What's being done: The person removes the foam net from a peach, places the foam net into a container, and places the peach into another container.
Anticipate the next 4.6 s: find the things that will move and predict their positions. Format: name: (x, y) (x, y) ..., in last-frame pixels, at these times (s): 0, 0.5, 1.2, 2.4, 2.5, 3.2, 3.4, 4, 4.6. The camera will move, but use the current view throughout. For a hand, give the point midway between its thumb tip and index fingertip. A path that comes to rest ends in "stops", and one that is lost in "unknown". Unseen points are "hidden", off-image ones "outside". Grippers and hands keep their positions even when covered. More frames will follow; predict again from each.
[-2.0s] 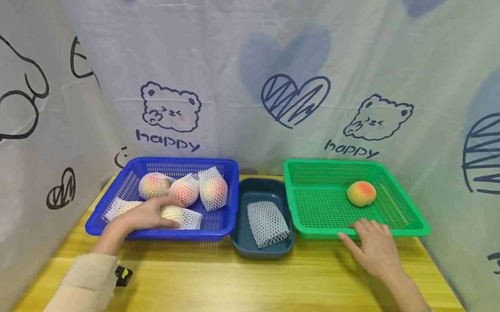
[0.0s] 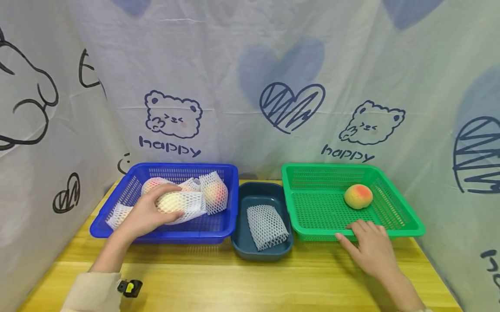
pale yellow-pink peach: (172, 205) (177, 205) (196, 221) (240, 268) (244, 273) (252, 289) (252, 289) (247, 288) (243, 286)
white foam net sleeve: (182, 205) (187, 205) (209, 222) (253, 273) (256, 278) (262, 293) (262, 293) (255, 291) (250, 288)
left hand: (185, 199) (190, 198) (210, 215) (251, 263) (254, 268) (259, 284) (259, 282) (256, 279) (256, 279)

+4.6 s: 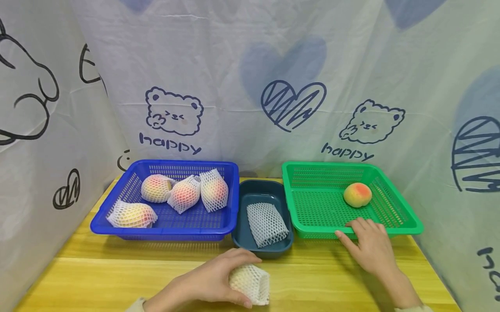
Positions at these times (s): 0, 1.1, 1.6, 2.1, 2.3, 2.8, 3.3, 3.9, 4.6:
pale yellow-pink peach: (243, 283) (230, 274) stops
white foam net sleeve: (250, 284) (230, 269) stops
left hand: (256, 276) (224, 232) (198, 221) (191, 225) (191, 226) (189, 230) stops
right hand: (334, 227) (334, 227) (334, 227) (334, 227) (334, 227) (334, 225) (332, 220) (310, 222) (278, 239)

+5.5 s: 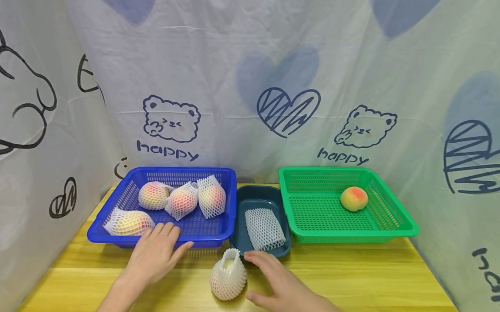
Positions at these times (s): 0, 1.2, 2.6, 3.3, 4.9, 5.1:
pale yellow-pink peach: (228, 281) (223, 284) (228, 275) (240, 239) (245, 209) (242, 208)
white foam net sleeve: (228, 276) (222, 277) (229, 266) (247, 232) (256, 206) (253, 205)
right hand: (244, 267) (219, 274) (225, 263) (243, 230) (253, 202) (267, 194)

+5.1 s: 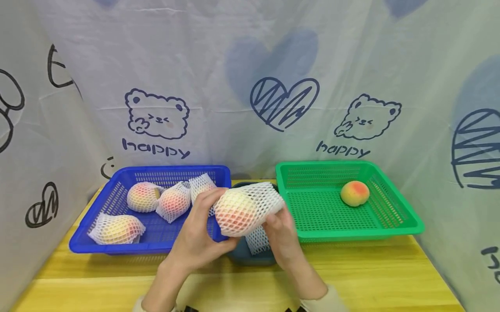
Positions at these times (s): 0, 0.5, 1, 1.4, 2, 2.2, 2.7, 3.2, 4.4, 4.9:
pale yellow-pink peach: (235, 212) (235, 213) (237, 215) (238, 217) (248, 228) (248, 228) (244, 227) (245, 225) (254, 221) (258, 219)
white foam net sleeve: (248, 209) (247, 211) (249, 213) (249, 216) (256, 225) (256, 224) (253, 226) (248, 226) (252, 222) (253, 220)
left hand: (231, 212) (230, 212) (232, 213) (232, 215) (242, 225) (243, 225) (239, 225) (238, 222) (234, 218) (231, 220)
right hand: (262, 197) (282, 190) (275, 198) (268, 208) (265, 212) (265, 208) (255, 214) (247, 214) (255, 211) (259, 209)

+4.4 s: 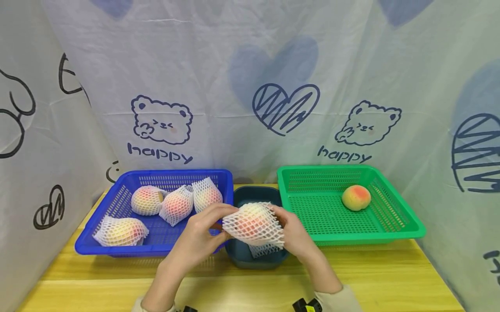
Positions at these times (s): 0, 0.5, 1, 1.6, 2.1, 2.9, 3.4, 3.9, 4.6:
pale yellow-pink peach: (255, 224) (260, 222) (265, 218) (276, 213) (283, 208) (295, 201) (308, 197) (321, 195) (350, 204)
white foam net sleeve: (254, 224) (255, 223) (251, 218) (248, 213) (245, 211) (243, 211) (245, 212) (247, 212) (253, 222)
left hand: (236, 220) (233, 222) (228, 221) (226, 220) (223, 217) (221, 216) (225, 215) (227, 215) (232, 213)
right hand: (257, 213) (261, 212) (269, 209) (276, 204) (283, 200) (294, 193) (307, 190) (320, 188) (346, 197)

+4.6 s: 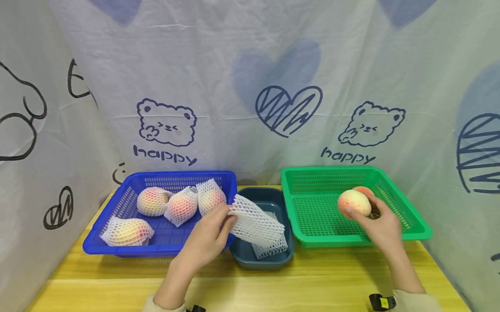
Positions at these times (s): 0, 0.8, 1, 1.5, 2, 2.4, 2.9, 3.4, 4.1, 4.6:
pale yellow-pink peach: (354, 205) (378, 214) (377, 214) (377, 215) (373, 219) (373, 219) (377, 224) stops
white foam net sleeve: (256, 223) (273, 231) (275, 229) (276, 232) (274, 233) (274, 233) (271, 231) stops
left hand: (236, 214) (258, 209) (263, 206) (262, 210) (260, 215) (261, 218) (261, 217) (263, 211) (260, 203) (226, 202)
right hand: (349, 198) (369, 206) (369, 207) (368, 207) (366, 210) (367, 210) (367, 209) (356, 208) (326, 225) (321, 235)

